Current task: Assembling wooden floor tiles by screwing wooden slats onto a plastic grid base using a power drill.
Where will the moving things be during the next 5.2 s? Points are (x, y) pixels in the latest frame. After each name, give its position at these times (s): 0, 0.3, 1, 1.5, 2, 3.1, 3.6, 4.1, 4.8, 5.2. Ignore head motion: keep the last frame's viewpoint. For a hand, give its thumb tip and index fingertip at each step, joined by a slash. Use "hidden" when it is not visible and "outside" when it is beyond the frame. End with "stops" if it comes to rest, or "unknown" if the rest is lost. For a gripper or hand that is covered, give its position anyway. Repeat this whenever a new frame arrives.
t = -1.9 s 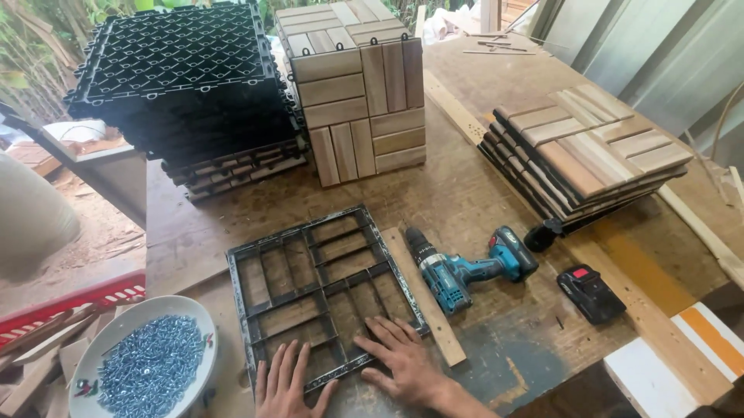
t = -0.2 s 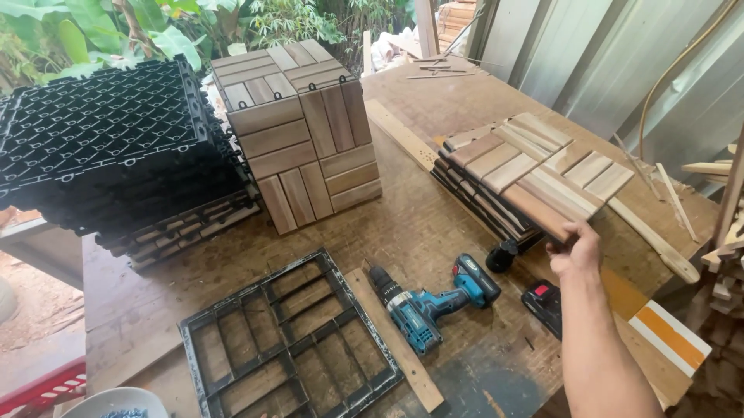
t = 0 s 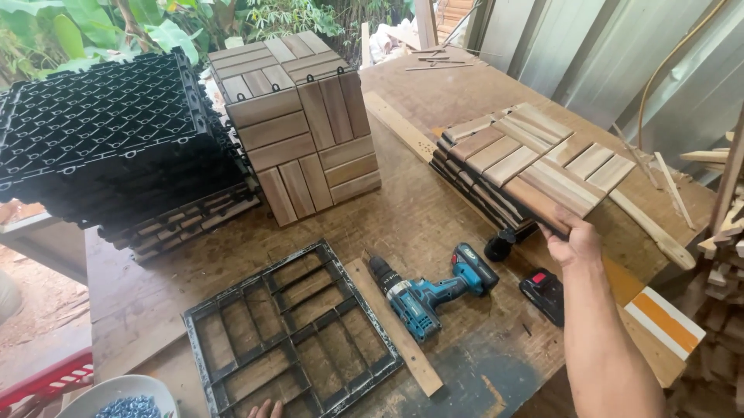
wooden deck tile with black plastic grid base: (551, 168) (520, 177) (311, 314) (295, 327) (202, 273) (287, 371) (294, 369) stops
blue cordless drill: (428, 294) (428, 294) (428, 294) (428, 294) (428, 294) (428, 294) (418, 299) (417, 290) outside outside
right hand: (556, 204)/(567, 209) (554, 242)/(563, 222) (413, 308)/(407, 299) (392, 314)/(381, 304) (372, 349)/(367, 319) (447, 319)/(430, 293) (453, 297)/(415, 257) (447, 308)/(433, 293) outside/(365, 401) outside/(379, 350)

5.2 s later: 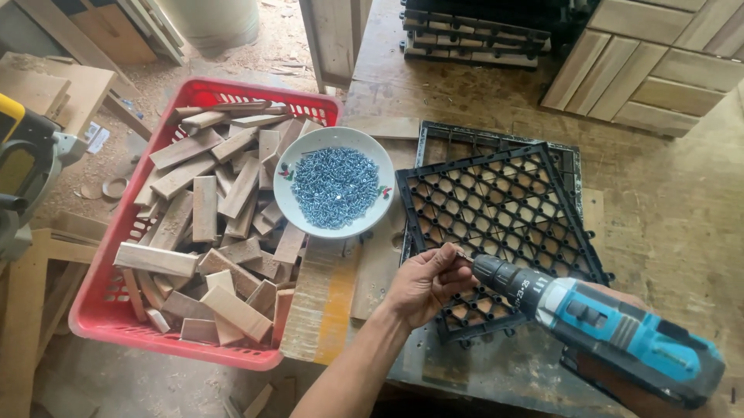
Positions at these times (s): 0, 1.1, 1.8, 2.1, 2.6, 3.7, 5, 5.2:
wooden deck tile with black plastic grid base: (500, 232) (493, 231) (491, 227) (490, 224) (498, 243) (490, 224) (499, 250) (497, 246)
blue cordless drill: (610, 337) (544, 233) (522, 232) (509, 225) (517, 226) (514, 243) (465, 228) (497, 230)
left hand: (451, 248)/(459, 254) (432, 268)/(426, 271) (431, 266)/(426, 273) (431, 265)/(426, 271) (425, 258)/(421, 270) stops
right hand: (587, 346)/(606, 288) (545, 276)/(534, 238) (548, 272)/(507, 210) (528, 255)/(495, 212) (519, 248)/(503, 236) (497, 276)/(502, 254) (463, 262)/(465, 225) (489, 269)/(484, 228)

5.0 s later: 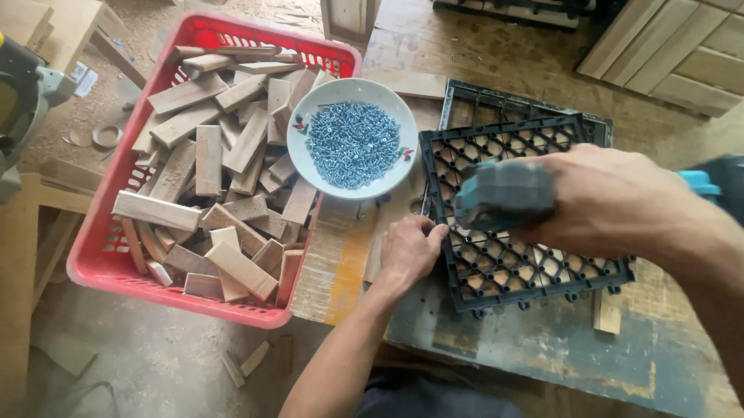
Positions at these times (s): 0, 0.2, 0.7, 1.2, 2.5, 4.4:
wooden deck tile with black plastic grid base: (523, 226) (522, 223) (518, 226) (527, 226) (530, 214) (565, 176)
blue cordless drill: (529, 195) (563, 199) (544, 204) (520, 207) (657, 285) outside
left hand: (446, 227)/(441, 242) (447, 228)/(441, 240) (448, 228)/(441, 239) (448, 228)/(442, 239) (481, 263)/(443, 253) (500, 211)/(485, 194)
right hand: (506, 235)/(507, 196) (533, 244)/(527, 200) (520, 248)/(515, 201) (500, 241)/(517, 223) (606, 285)/(623, 289) (739, 323)/(735, 316)

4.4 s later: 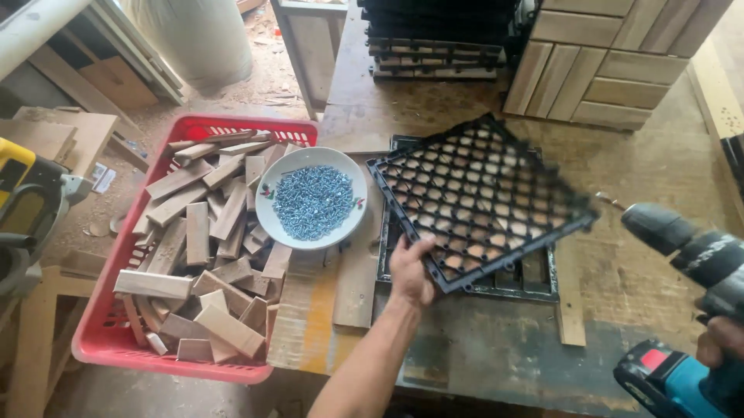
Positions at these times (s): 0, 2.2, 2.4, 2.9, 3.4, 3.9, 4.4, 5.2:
wooden deck tile with black plastic grid base: (479, 200) (465, 197) (468, 202) (460, 194) (459, 198) (461, 197) (478, 189) (509, 223)
blue cordless drill: (697, 296) (557, 324) (555, 271) (499, 214) (473, 197) (477, 219) (674, 289) (654, 285)
small metal screw: hidden (427, 261) (430, 233) hidden hidden hidden hidden hidden
left hand: (435, 238)/(423, 225) (416, 257)/(430, 259) (408, 241)/(415, 250) (424, 240)/(409, 235) (424, 241)/(406, 234) (420, 237)/(417, 238) (461, 219)/(429, 198) (475, 281)/(520, 263)
right hand: (695, 312)/(693, 305) (552, 333)/(548, 291) (525, 289)/(552, 249) (482, 243)/(484, 207) (474, 231)/(467, 207) (482, 241)/(459, 201) (655, 309)/(693, 265) (650, 309)/(660, 249)

